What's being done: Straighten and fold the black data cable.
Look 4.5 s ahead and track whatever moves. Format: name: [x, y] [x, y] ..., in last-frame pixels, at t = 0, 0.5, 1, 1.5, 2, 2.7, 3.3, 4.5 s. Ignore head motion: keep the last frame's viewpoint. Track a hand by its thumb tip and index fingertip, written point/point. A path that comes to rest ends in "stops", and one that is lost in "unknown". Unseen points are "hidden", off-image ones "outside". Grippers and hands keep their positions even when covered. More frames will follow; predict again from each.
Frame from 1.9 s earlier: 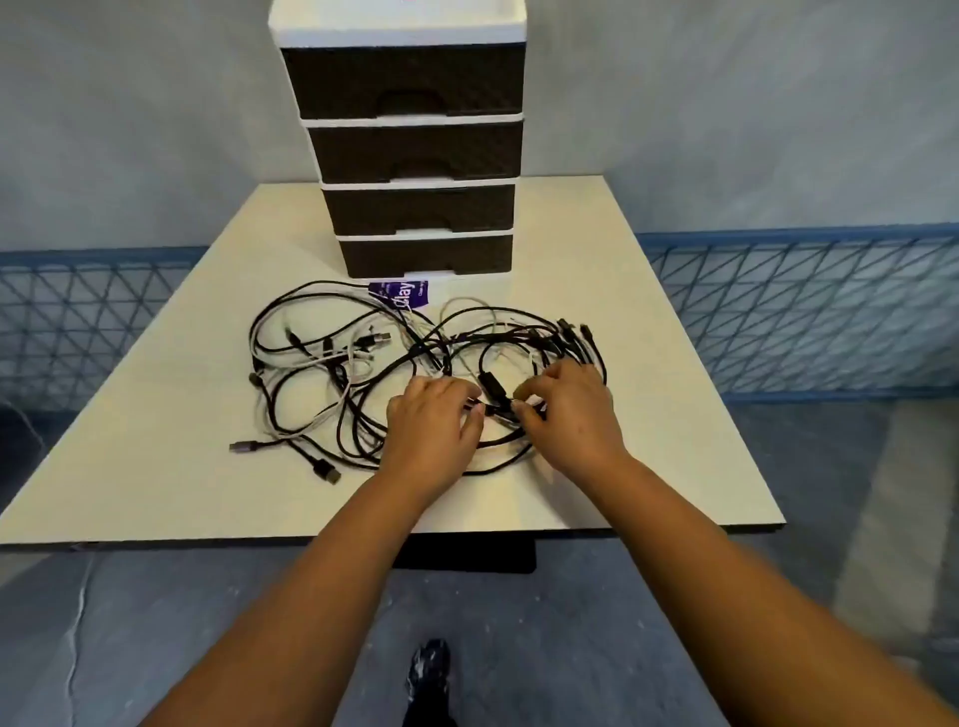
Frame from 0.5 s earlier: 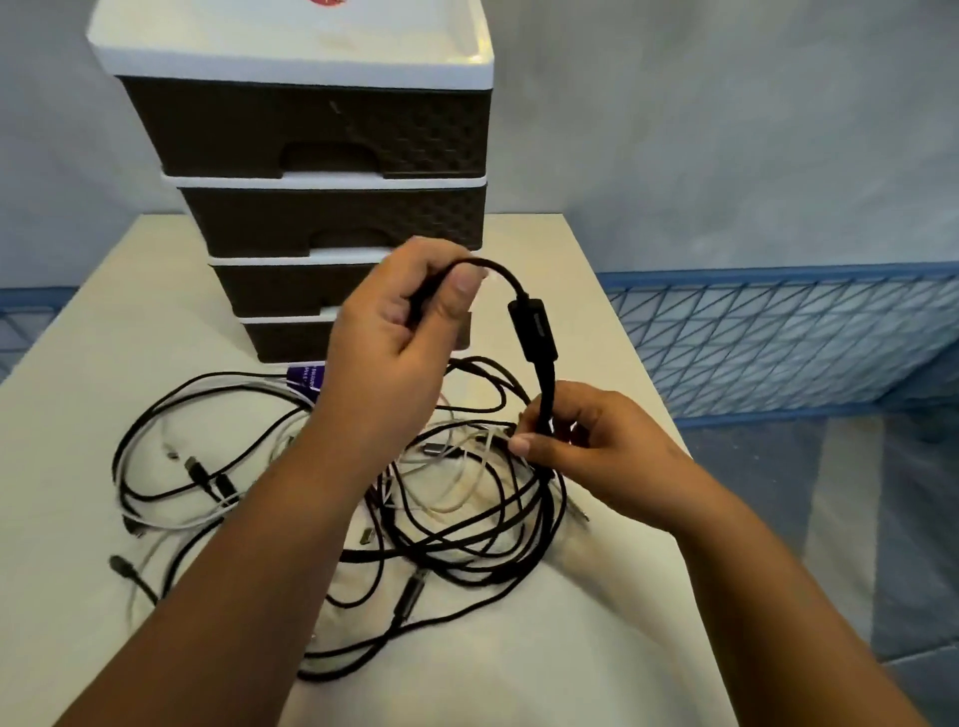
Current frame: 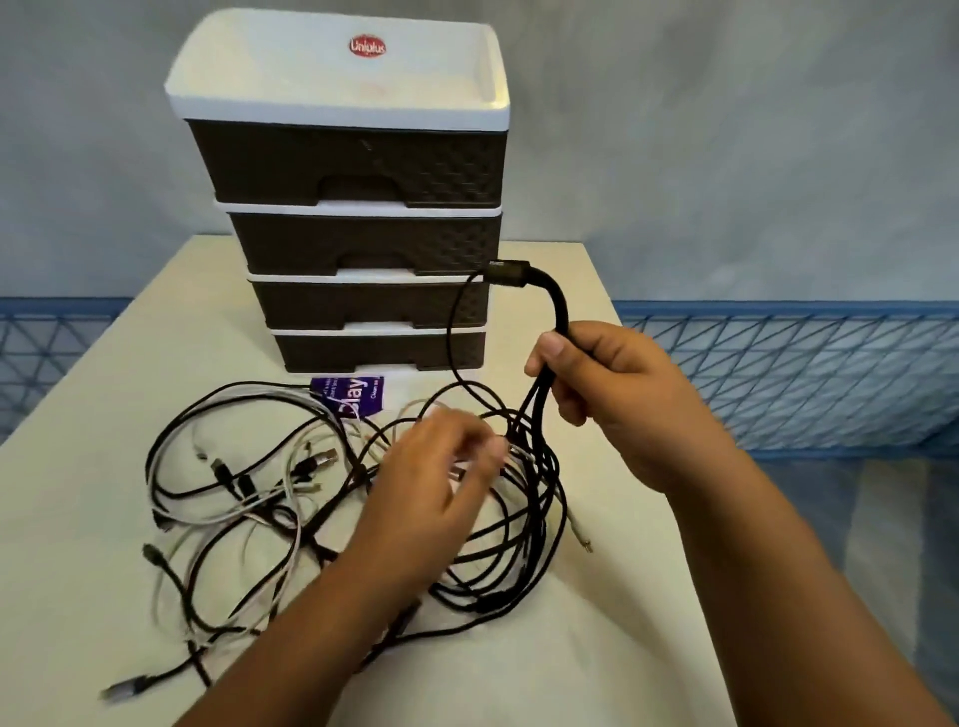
black multi-head charging cable: [551, 292] [580, 221] [561, 246] [651, 218] [521, 274] [472, 346] [446, 322] [641, 169]
left hand: [503, 440]/[498, 439] [515, 555]/[484, 572] [451, 385]/[446, 342] [467, 387]/[463, 390] [516, 176]/[523, 228] [446, 107]/[474, 151] [469, 413]/[486, 429] [495, 458]/[504, 451]
right hand: [545, 335]/[528, 373] [619, 203]/[602, 241] [599, 266]/[603, 313] [748, 239]/[714, 282] [504, 338]/[491, 322] [472, 402]/[478, 397] [496, 339]/[481, 354] [654, 222]/[642, 240]

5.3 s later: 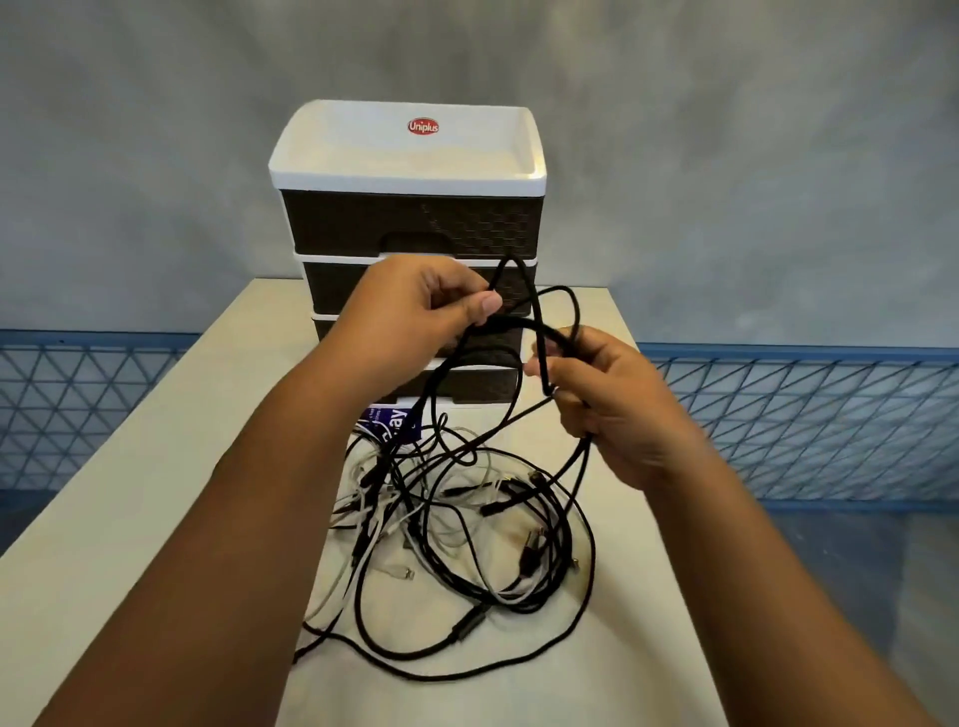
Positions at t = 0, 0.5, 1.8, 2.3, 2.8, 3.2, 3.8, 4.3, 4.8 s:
black multi-head charging cable: [532, 327] [498, 341] [715, 191] [699, 280] outside outside outside outside outside
tangle of black and white cables: [427, 517] [384, 518] [392, 511] [399, 532] stops
left hand: [498, 298]/[502, 304] [468, 311]/[473, 305] [453, 495]/[454, 465] [458, 434]/[484, 432] [611, 690]/[682, 685] outside outside outside [446, 726]/outside
right hand: [529, 369]/[533, 348] [456, 347]/[451, 345] [699, 206]/[694, 234] [668, 311]/[663, 347] outside outside outside outside outside

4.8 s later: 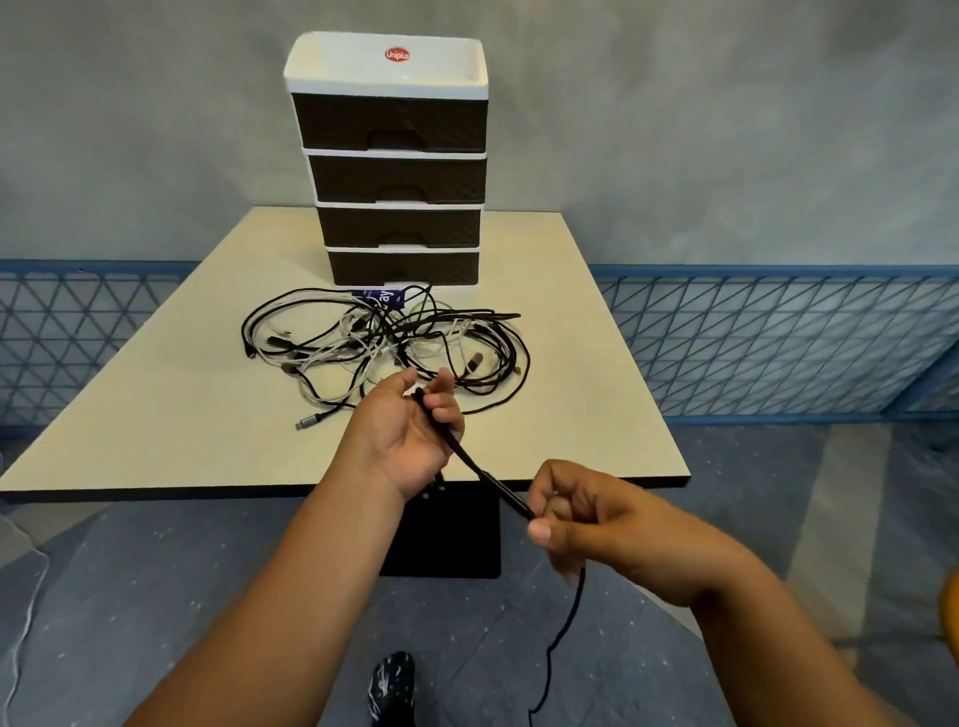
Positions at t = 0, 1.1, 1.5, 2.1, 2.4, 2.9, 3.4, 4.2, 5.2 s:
black multi-head charging cable: [494, 483] [376, 340] [382, 346] [376, 309] [376, 352] [376, 277] [361, 335] [354, 298] [330, 396]
black multi-head charging cable: hidden [490, 341] [485, 296] [439, 128] [512, 84] [460, 222] [448, 124] [445, 228] [436, 129]
tangle of black and white cables: [384, 345] [384, 345] [384, 345] [384, 345] [384, 345] [384, 345] [384, 345] [404, 292] [420, 341]
left hand: [422, 369]/[447, 378] [395, 229]/[404, 229] [410, 241]/[418, 244] [420, 201]/[438, 214] [417, 242]/[428, 248] [428, 160]/[446, 165] [413, 236]/[410, 231] [380, 173]/[386, 182] [379, 290]/[378, 283]
right hand: [534, 527]/[539, 519] [478, 362]/[477, 374] [479, 294]/[496, 299] [432, 106]/[438, 91] [512, 56]/[502, 29] [405, 240]/[412, 250] [425, 120]/[410, 145] [406, 238]/[406, 234] [431, 94]/[411, 109]

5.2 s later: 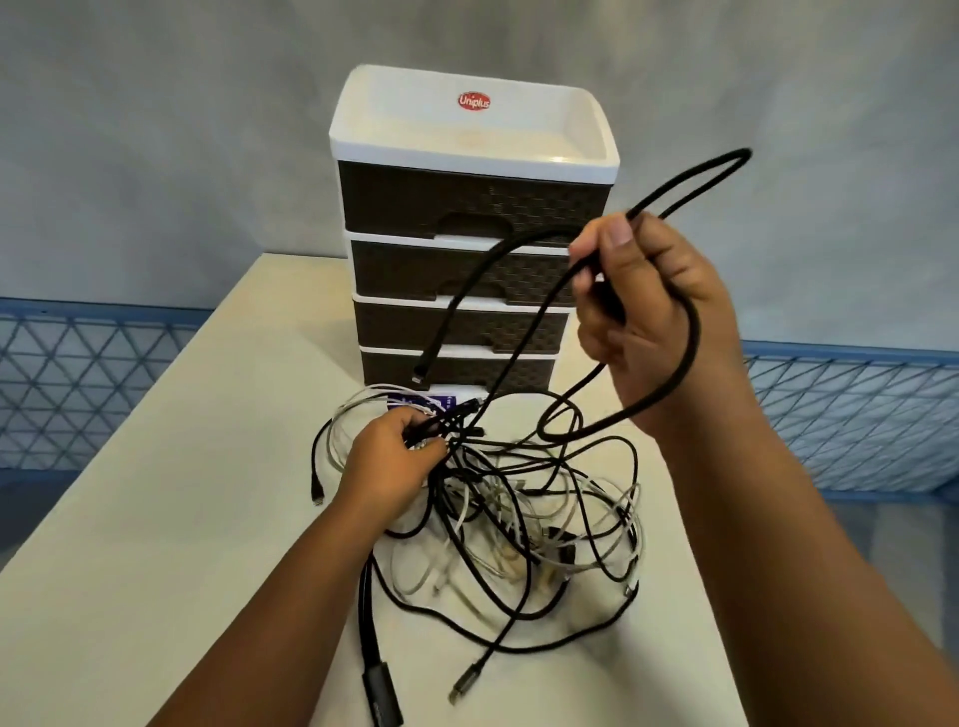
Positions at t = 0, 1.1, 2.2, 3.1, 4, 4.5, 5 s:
black multi-head charging cable: [367, 622] [362, 647] [336, 611] outside outside outside outside
black multi-head charging cable: [611, 285] [705, 313] [509, 419] [943, 721] outside outside outside
tangle of black and white cables: [487, 502] [480, 506] [450, 532] [485, 531] stops
left hand: [439, 437]/[437, 426] [459, 462]/[457, 456] [450, 453]/[455, 431] [460, 492]/[456, 534] outside outside outside
right hand: [606, 224]/[574, 251] [733, 238]/[697, 277] [475, 396]/[470, 410] [749, 641]/[731, 629] outside outside outside

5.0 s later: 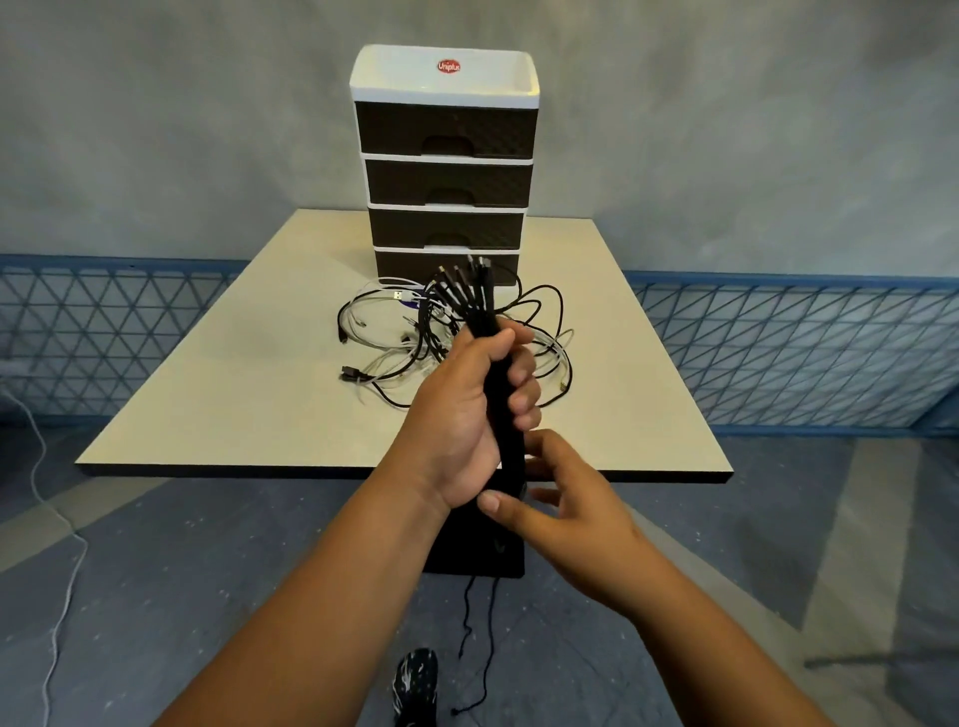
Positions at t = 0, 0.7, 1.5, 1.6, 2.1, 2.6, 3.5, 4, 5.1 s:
black multi-head charging cable: [501, 435] [375, 391] [295, 343] [300, 344] [308, 342] [352, 346] [362, 322] [362, 294] [357, 311]
black multi-head charging cable: [512, 442] [387, 405] [301, 352] [304, 352] [312, 348] [357, 342] [366, 325] [367, 301] [360, 318]
black cable with silver plugs: [474, 422] [474, 422] [498, 429] [498, 423] [475, 246] [385, 296] [482, 211] [418, 215] [486, 59]
left hand: [513, 336]/[525, 339] [316, 231]/[337, 266] [279, 229]/[290, 246] [288, 230]/[300, 246] [317, 234]/[314, 249] [367, 229]/[375, 253] [402, 217]/[410, 210] [369, 187]/[377, 192] [425, 227]/[420, 241]
right hand: [482, 491]/[498, 463] [444, 505]/[440, 465] [380, 396]/[388, 398] [381, 387]/[386, 395] [439, 224]/[433, 238] [360, 266]/[364, 285] [454, 153]/[437, 148] [448, 309]/[448, 296] [492, 73]/[471, 77]

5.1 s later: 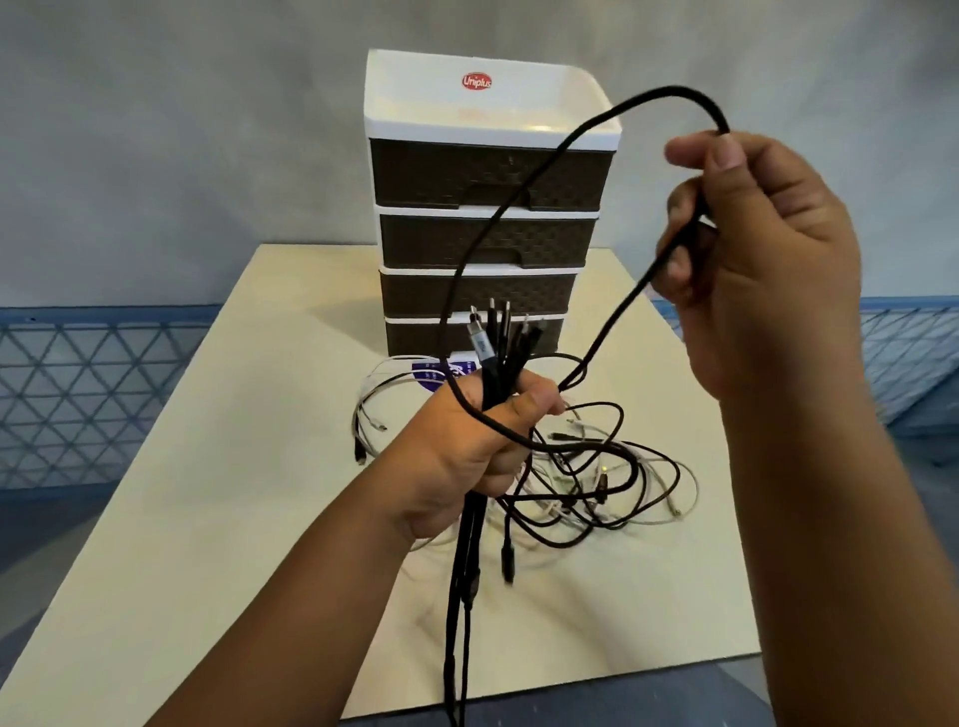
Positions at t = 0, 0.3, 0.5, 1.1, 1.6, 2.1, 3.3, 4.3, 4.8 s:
black multi-head charging cable: [466, 547] [425, 569] [427, 620] outside outside outside [295, 537] [352, 522] [394, 528]
black multi-head charging cable: [474, 562] [433, 589] [435, 639] outside outside outside [308, 543] [358, 536] [402, 517]
black cable with silver plugs: [629, 105] [654, 199] [674, 270] [749, 682] outside outside [335, 609] [369, 585] [412, 576]
black data cable: [521, 452] [521, 452] [521, 452] [521, 452] [521, 452] [521, 452] [507, 469] [520, 349] [460, 406]
left hand: [559, 386]/[556, 412] [520, 398]/[529, 433] [500, 413]/[536, 450] [545, 539]/[565, 613] [649, 533]/[706, 635] [641, 497]/[741, 562] [259, 317]/[285, 354] [340, 305]/[373, 345] [387, 293]/[413, 354]
right hand: [711, 152]/[673, 159] [760, 255]/[719, 260] [790, 325]/[748, 330] [767, 644]/[766, 683] [673, 675]/[659, 667] outside [403, 517]/[387, 516] [479, 292]/[468, 302] [405, 387]/[425, 402]

